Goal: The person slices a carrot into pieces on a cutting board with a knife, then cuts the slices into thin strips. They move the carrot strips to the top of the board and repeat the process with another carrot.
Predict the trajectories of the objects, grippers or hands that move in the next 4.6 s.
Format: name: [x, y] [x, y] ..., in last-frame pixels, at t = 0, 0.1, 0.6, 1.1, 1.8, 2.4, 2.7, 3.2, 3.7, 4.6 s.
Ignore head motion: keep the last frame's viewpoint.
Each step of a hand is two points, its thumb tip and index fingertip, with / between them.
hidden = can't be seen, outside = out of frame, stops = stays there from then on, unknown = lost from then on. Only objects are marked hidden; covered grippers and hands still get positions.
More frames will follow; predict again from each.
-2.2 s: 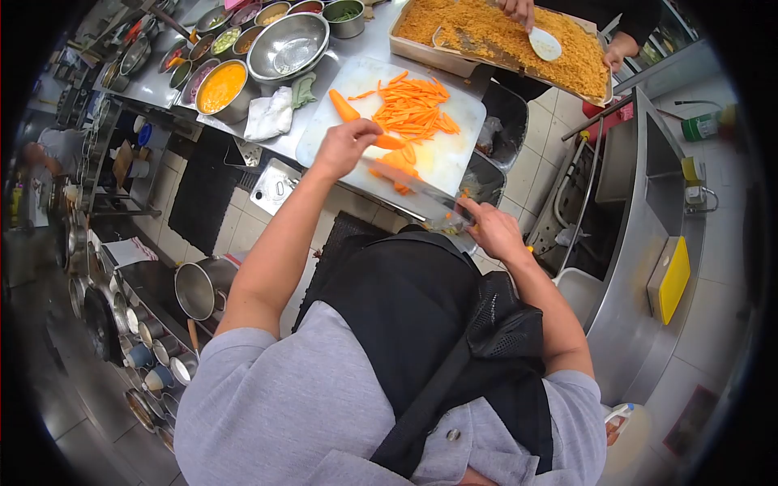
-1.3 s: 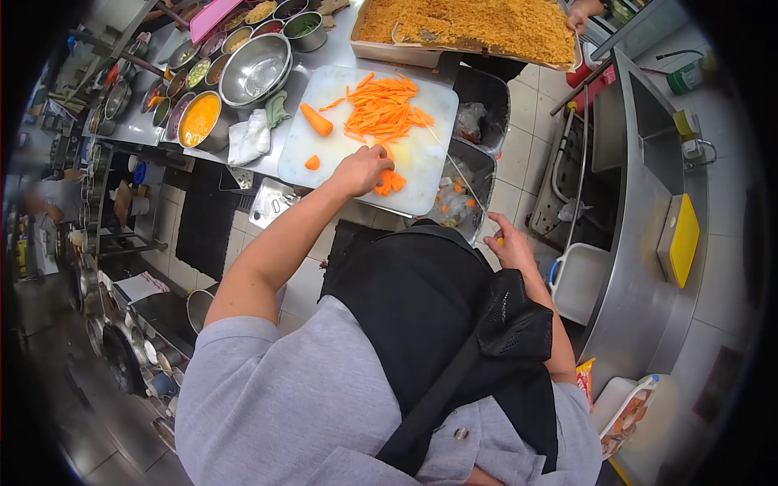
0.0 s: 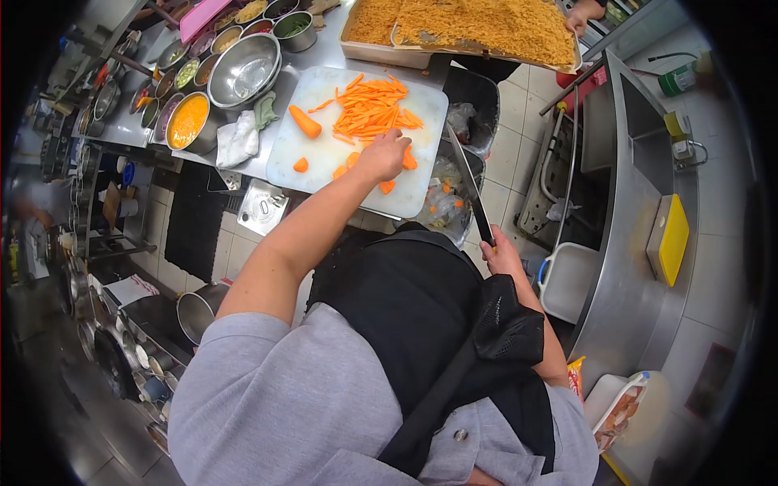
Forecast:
large chef's knife: [472, 192] [475, 195] [469, 199] [465, 200] [462, 204] [461, 202] [459, 201] [461, 192] [466, 195] [479, 202]
stack of round carrot slices: [350, 163] [350, 163] [350, 163] [363, 167] [373, 175] [373, 178] [367, 174] [343, 178] [349, 177] [318, 168]
left hand: [395, 155]/[405, 138] [394, 158]/[408, 138] [402, 160]/[406, 149] [353, 169]/[359, 148] [369, 181]/[375, 163] [369, 180]/[376, 167] [364, 177]/[367, 164] [313, 170]/[325, 163] [348, 178]/[353, 166] [373, 155]/[376, 149]
right hand: [480, 241]/[484, 228] [482, 244]/[487, 234] [480, 246]/[483, 237] [478, 246]/[480, 236] [476, 251]/[478, 241] [474, 249]/[477, 240] [474, 249]/[476, 239] [474, 242]/[475, 234] [477, 243]/[479, 235] [488, 256]/[490, 245]

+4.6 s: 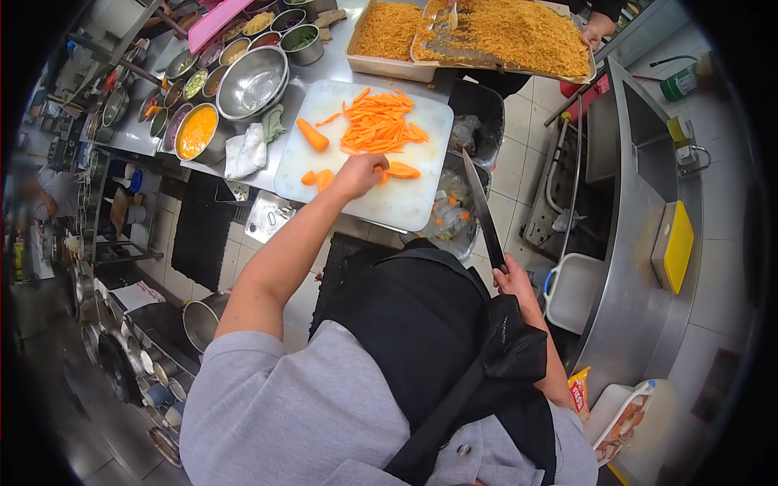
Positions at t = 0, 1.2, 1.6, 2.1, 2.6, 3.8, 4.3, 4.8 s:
large chef's knife: [484, 215] [483, 216] [481, 210] [471, 212] [450, 205] [443, 180] [435, 186] [433, 181]
stack of long carrot slices: [402, 170] [402, 170] [398, 184] [390, 206] stops
stack of oval carrot slices: [382, 176] [384, 175] [377, 172] [377, 172] [375, 170] [400, 175] stops
left hand: [380, 169]/[383, 163] [378, 174]/[386, 157] [410, 174]/[417, 165] [378, 210]/[388, 198] [378, 191]/[383, 181] [393, 172]/[387, 165] stops
right hand: [494, 268]/[495, 258] [493, 268]/[495, 261] [492, 263]/[495, 258] [488, 263]/[490, 255] [484, 248]/[488, 243] [490, 201]/[486, 190] [481, 209]/[478, 199] [485, 205]/[482, 196]

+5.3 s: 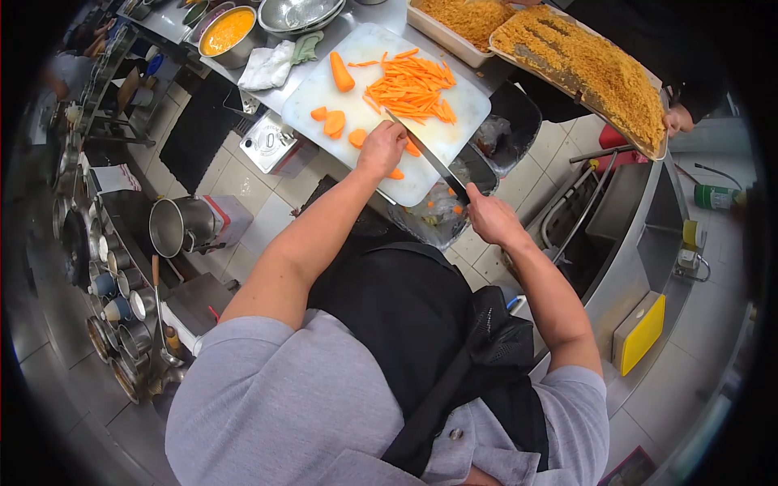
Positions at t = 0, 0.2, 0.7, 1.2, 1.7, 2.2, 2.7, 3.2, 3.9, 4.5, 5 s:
short carrot slice: [359, 139] [359, 139] [359, 139] [359, 139] [359, 139] [359, 139] [359, 139] [359, 139] [359, 139] [398, 145] [396, 143]
left hand: [404, 139]/[402, 133] [404, 139]/[402, 133] [402, 138]/[401, 134] [399, 140]/[400, 135] [399, 141]/[399, 136] [401, 136]/[400, 135] [350, 149]/[350, 132] [363, 137]/[371, 116] [349, 111]/[355, 93] [391, 148]/[395, 135] [381, 176]/[390, 154]
right hand: [473, 205]/[476, 195] [477, 210]/[481, 199] [467, 210]/[467, 198] [475, 213]/[475, 200] [472, 208]/[473, 196] [463, 198]/[463, 188] [480, 198]/[483, 190] [476, 200]/[481, 191] [478, 210]/[483, 202] [459, 201]/[463, 192] [457, 202]/[462, 193]

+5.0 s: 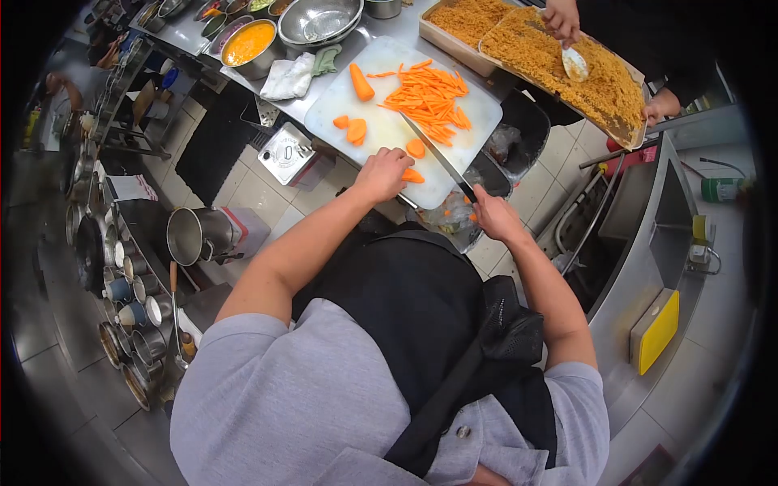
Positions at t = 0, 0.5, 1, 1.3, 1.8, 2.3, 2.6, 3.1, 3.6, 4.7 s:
large chef's knife: [445, 163] [446, 165] [440, 162] [434, 156] [429, 157] [431, 165] [430, 164] [431, 167] [433, 169] [435, 154]
stack of long carrot slices: [410, 175] [396, 165] hidden hidden hidden hidden hidden [398, 170] [398, 170] [413, 147]
left hand: [403, 180]/[411, 158] [387, 164]/[399, 153] [415, 150]/[418, 148] [413, 151]/[416, 151] [410, 148]/[413, 149] [410, 149]/[411, 149] [408, 148]/[412, 148] [408, 145]/[409, 146] [405, 145]/[405, 145] [410, 153]/[410, 141]
right hand: [476, 202]/[480, 194] [475, 206]/[479, 198] [474, 206]/[477, 196] [476, 199]/[471, 185] [473, 202]/[469, 190] [469, 209]/[467, 196] [467, 209]/[465, 196] [461, 210]/[466, 200] [465, 210]/[470, 200] [466, 195]/[471, 187]

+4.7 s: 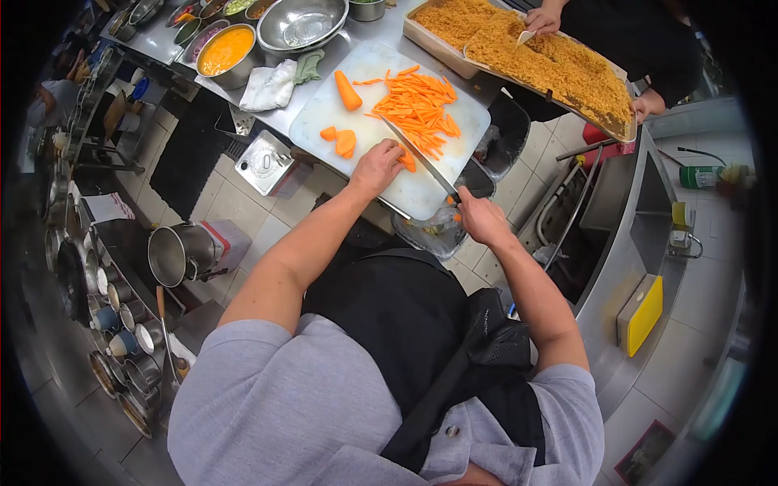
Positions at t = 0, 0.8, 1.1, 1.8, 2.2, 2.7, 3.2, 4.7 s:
large chef's knife: [428, 165] [420, 164] [416, 164] [419, 167] [416, 165] [417, 170] [412, 167] [411, 166]
left hand: [402, 164]/[403, 152] [401, 159]/[401, 151] [400, 159]/[401, 152] [398, 158]/[399, 153] [398, 158]/[398, 153] [396, 157]/[397, 153] [392, 154]/[394, 149] [391, 153]/[392, 149]
right hand: [460, 206]/[465, 198] [465, 206]/[463, 195] [452, 206]/[454, 196] [458, 211]/[461, 201] [451, 207]/[456, 197] [451, 214]/[457, 204] [443, 208]/[449, 200] [441, 204]/[446, 195]

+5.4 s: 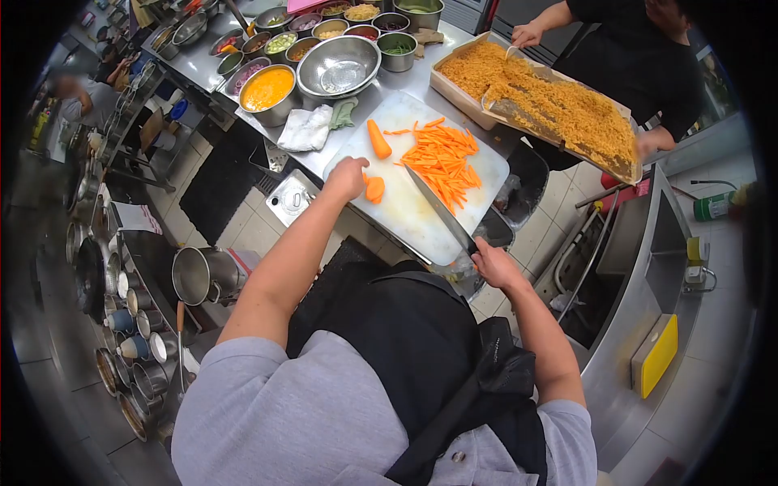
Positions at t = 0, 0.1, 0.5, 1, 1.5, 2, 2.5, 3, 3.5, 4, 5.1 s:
stack of round carrot slices: [374, 188] [376, 189] [407, 195] [426, 209] [424, 209] [426, 213] [426, 212] [425, 209] stops
left hand: [358, 176]/[366, 162] [364, 184]/[370, 173] [402, 193]/[400, 185] [416, 216]/[420, 206] [421, 216]/[421, 204] [420, 214]/[423, 205] [419, 212]/[422, 206] [420, 211]/[419, 205] [420, 212]/[421, 205] [416, 212]/[419, 206] [415, 207]/[416, 205]

